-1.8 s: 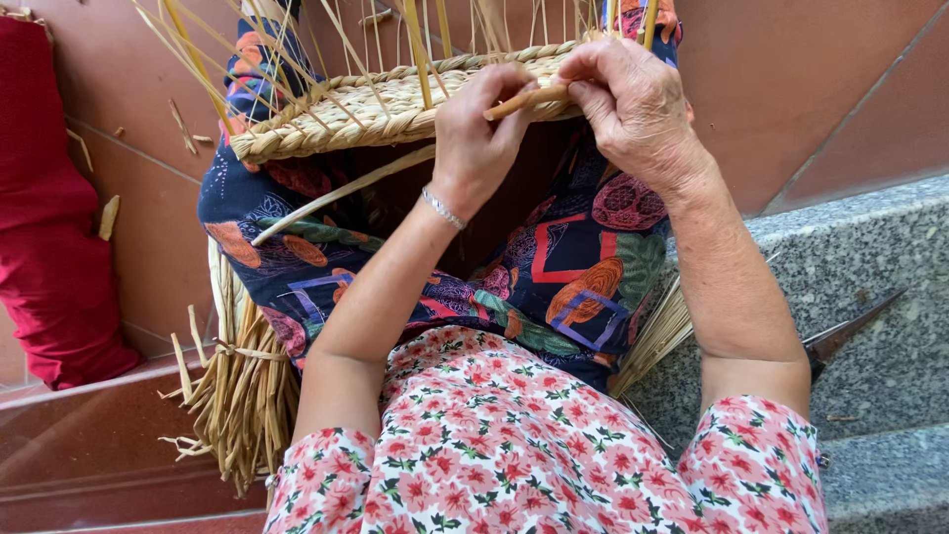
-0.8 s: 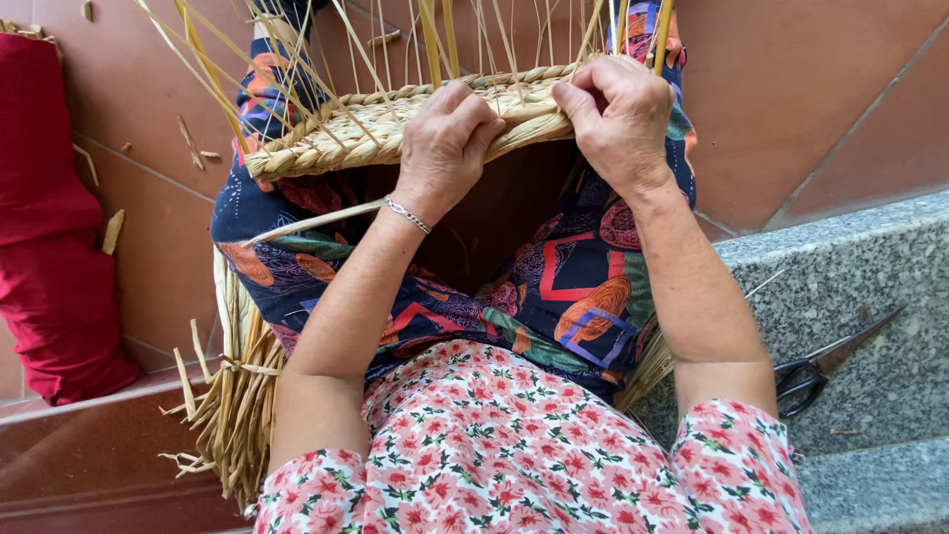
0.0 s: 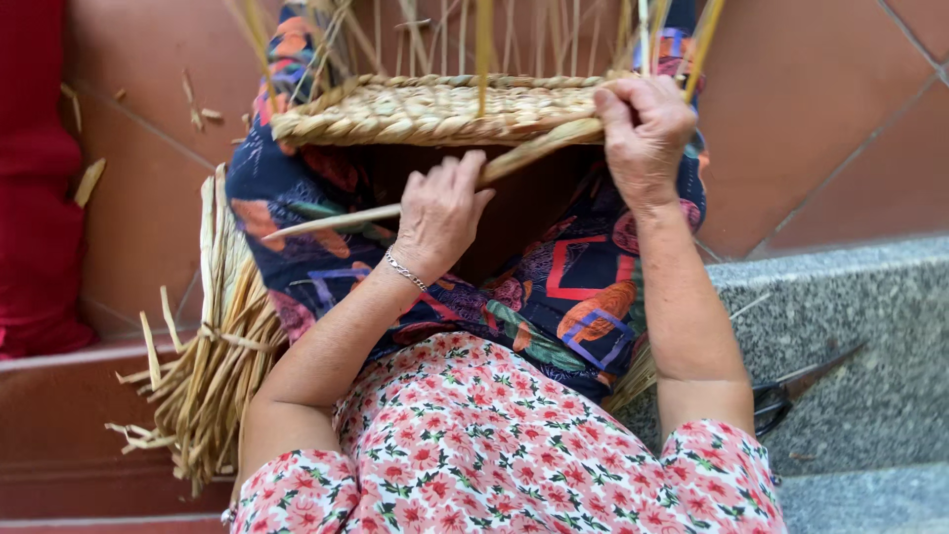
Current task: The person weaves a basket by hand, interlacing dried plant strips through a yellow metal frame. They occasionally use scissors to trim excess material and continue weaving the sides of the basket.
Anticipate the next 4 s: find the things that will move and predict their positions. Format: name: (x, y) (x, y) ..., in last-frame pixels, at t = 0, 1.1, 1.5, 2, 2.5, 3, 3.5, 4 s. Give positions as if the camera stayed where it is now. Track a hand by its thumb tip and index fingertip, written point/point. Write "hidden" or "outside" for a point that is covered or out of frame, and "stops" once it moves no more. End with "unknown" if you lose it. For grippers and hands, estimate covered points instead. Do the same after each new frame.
woven basket with yellow metal frame: (482, 67) (463, 36) (471, 58) (454, 60) (445, 51) (453, 53) (459, 47) (460, 47)
dried plant strip: (437, 193) (519, 225) (482, 224) (539, 150) (549, 134) (461, 244) (403, 39) (418, 15)
long dried plant strip: hidden (153, 143) (582, 7) (328, 239) (331, 215) (323, 210) (333, 150) (312, 174)
left hand: (487, 194)/(479, 157) (165, 156)/(162, 159) (178, 77)/(179, 55) (525, 130)/(530, 97) (552, 132)/(550, 114) (538, 153)/(560, 112) (522, 103)/(520, 82) (514, 101)/(520, 103)
right hand: (600, 89)/(607, 93) (614, 104)/(615, 104) (599, 112)/(606, 103) (572, 128)/(581, 116) (563, 139)/(575, 133) (569, 87)/(586, 52) (555, 110)/(549, 90) (559, 96)/(562, 89)

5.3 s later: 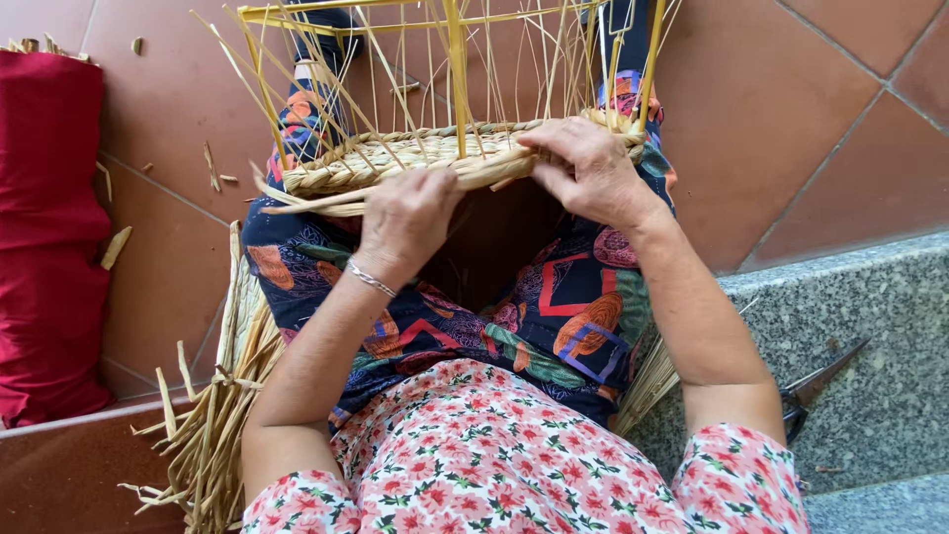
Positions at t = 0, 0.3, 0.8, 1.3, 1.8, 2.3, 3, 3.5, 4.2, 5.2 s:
woven basket with yellow metal frame: (460, 101) (465, 100) (464, 104) (463, 104) (467, 103) (470, 102) (473, 104) (469, 97) (476, 98) (479, 105)
dried plant strip: (393, 193) (401, 188) (391, 257) (489, 235) (465, 245) (510, 206) (461, 270) (388, 100) (374, 186) (328, 227)
long dried plant strip: (348, 209) (363, 203) (384, 171) (370, 243) (347, 224) (332, 251) (363, 227) (353, 216) (369, 209) (202, 209)
left hand: (460, 189)/(450, 183) (481, 200)/(488, 188) (494, 137)/(498, 138) (490, 206)/(490, 168) (442, 201)/(430, 189) (513, 194)/(502, 159) (480, 246)/(496, 189) (485, 144)/(480, 117) (453, 170)/(452, 157) (349, 162)/(328, 150)
right hand: (538, 170)/(527, 139) (531, 163)/(523, 143) (537, 157)/(526, 144) (523, 169)/(512, 154) (511, 159)/(515, 155) (521, 162)/(521, 149) (515, 141)/(513, 120) (514, 153)/(510, 138) (500, 151)/(508, 150) (491, 158)/(493, 146)

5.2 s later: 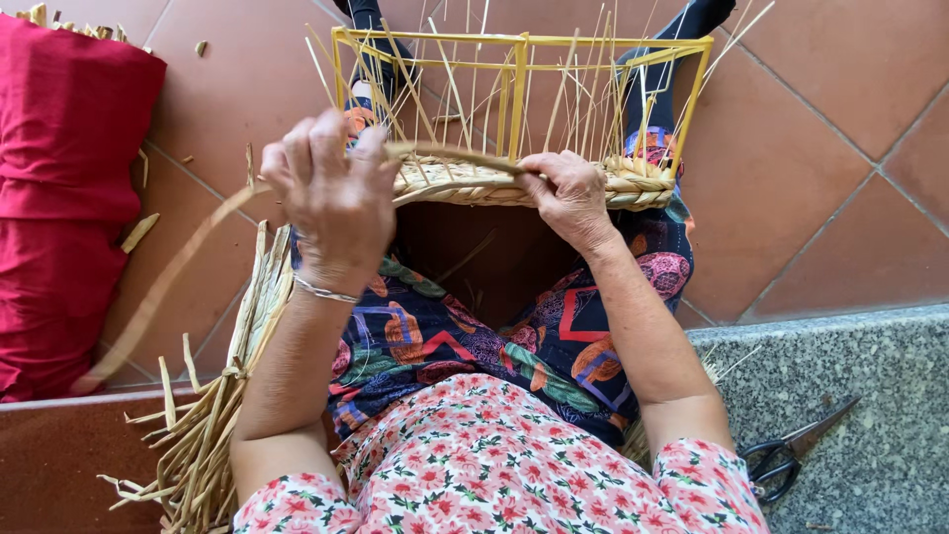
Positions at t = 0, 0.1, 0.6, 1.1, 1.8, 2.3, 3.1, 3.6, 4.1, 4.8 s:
woven basket with yellow metal frame: (513, 126) (512, 128) (514, 133) (512, 130) (508, 127) (525, 122) (532, 115) (540, 112) (542, 106) (516, 112)
dried plant strip: (358, 225) (353, 229) hidden hidden (430, 242) (450, 242) (425, 232) (468, 149) (427, 166) (457, 212)
long dried plant strip: (245, 196) (194, 88) (520, 43) (522, 92) (507, 91) (498, 149) (301, 257) (339, 248) (357, 258) (439, 274)
left hand: (391, 166)/(376, 151) (468, 175)/(456, 158) (509, 144)/(493, 114) (462, 185)/(468, 184) (395, 188)/(415, 196) (397, 243)/(407, 247) (374, 279)/(380, 279) (494, 151)/(484, 150) (519, 215)/(522, 187) (396, 288)/(384, 292)
right hand: (519, 176)/(522, 165) (524, 160)/(528, 151) (511, 178)/(513, 177) (494, 159)/(511, 154) (665, 173)/(681, 155) (688, 153)/(689, 141) (512, 186)/(503, 164) (523, 163)/(521, 155) (514, 159)/(511, 154) (520, 156)/(519, 152)

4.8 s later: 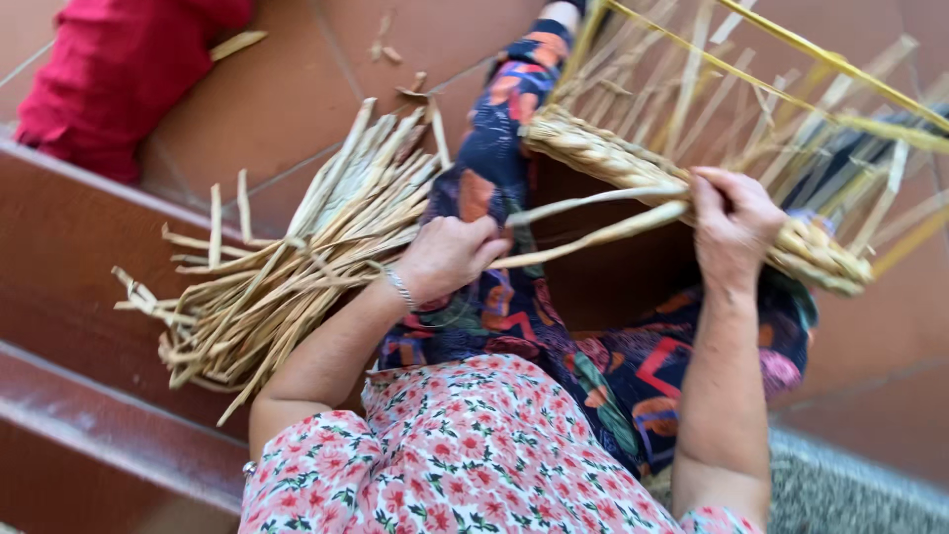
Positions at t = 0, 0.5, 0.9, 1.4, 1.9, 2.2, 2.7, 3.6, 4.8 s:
woven basket with yellow metal frame: (727, 133) (715, 119) (730, 122) (746, 143) (737, 148) (740, 147) (732, 147) (758, 152) (761, 151)
dried plant strip: (593, 199) (594, 201) (585, 200) (654, 210) (534, 170) hidden hidden hidden hidden
long dried plant strip: (556, 252) (505, 255) (517, 254) (444, 235) (453, 246) (465, 207) (537, 174) (588, 218) hidden
dried plant strip: hidden hidden hidden (480, 161) (542, 134) (547, 147) (507, 135) (507, 136) (457, 100)
left hand: (504, 243)/(487, 240) (357, 128)/(352, 126) unknown
right hand: (700, 178)/(701, 174) (692, 185)/(694, 184) (689, 190)/(696, 183) (677, 210)/(691, 212) (683, 183)/(714, 160) (675, 184)/(677, 166) (672, 191)/(673, 177) (658, 181)/(662, 179) (678, 160)/(683, 144)

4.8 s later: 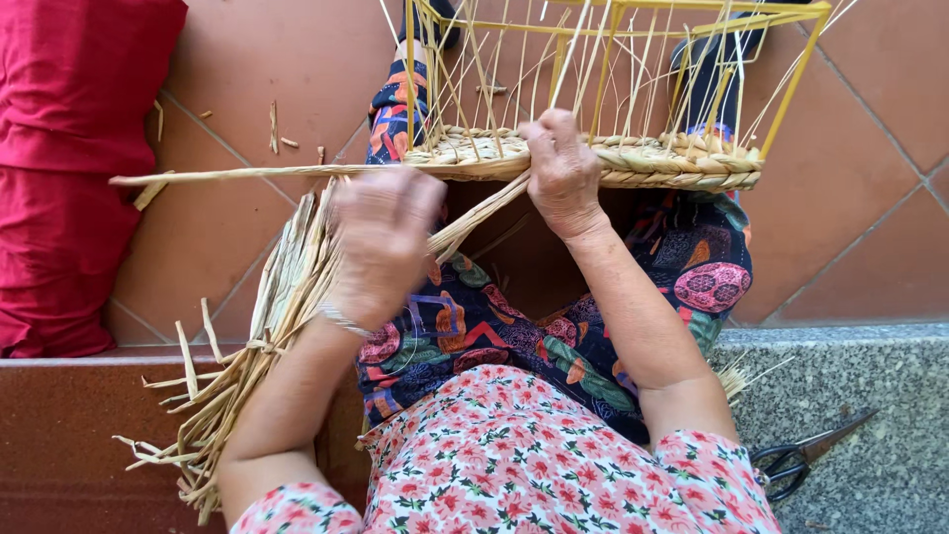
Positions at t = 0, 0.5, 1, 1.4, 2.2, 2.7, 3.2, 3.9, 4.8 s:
woven basket with yellow metal frame: (598, 101) (594, 109) (600, 110) (598, 114) (605, 114) (597, 120) (600, 117) (600, 121) (589, 113)
dried plant strip: (311, 171) (379, 127) (372, 160) (363, 175) (382, 184) (392, 194) (414, 183) (397, 173) (330, 116)
left hand: (419, 221)/(419, 185) (465, 168)/(468, 146) (473, 159)/(489, 162) (447, 186)/(447, 142) (475, 212)/(466, 198) (486, 234)/(479, 232) (423, 181)/(408, 164) (445, 238)/(420, 170) (460, 147)/(452, 133)
right hand: (535, 138)/(529, 123) (516, 169)/(516, 154) (520, 168)/(515, 151) (509, 180)/(507, 167) (511, 157)/(525, 165) (509, 157)/(523, 169) (504, 155)/(524, 139) (504, 153)/(495, 148) (477, 173)/(469, 166)

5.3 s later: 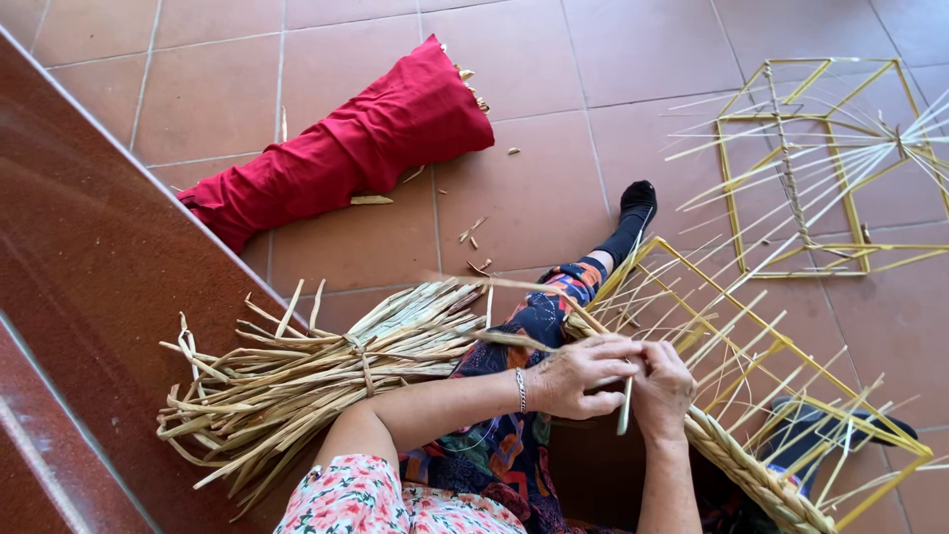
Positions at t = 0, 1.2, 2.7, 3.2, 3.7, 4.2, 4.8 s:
woven basket with yellow metal frame: (734, 393) (745, 370) (734, 385) (741, 379) (754, 372) (786, 354) (771, 383)
dried plant strip: (512, 283) (559, 302) (552, 310) (533, 289) (540, 276) (580, 255) (578, 278)
flat dried plant strip: hidden hidden (525, 181) (551, 241) (519, 280) (571, 268) (580, 266)
left hand: (618, 385)/(631, 365) (458, 273)/(452, 268) (528, 192)/(531, 187) (649, 291)/(657, 277) (644, 332)/(642, 310) (662, 338)/(663, 327) (606, 352)/(610, 325)
right hand: (635, 349)/(637, 341) (665, 329)/(672, 333) (645, 352)/(653, 348) (645, 352)/(654, 349) (651, 352)/(657, 351) (663, 348)/(670, 342) (664, 331)/(676, 315)

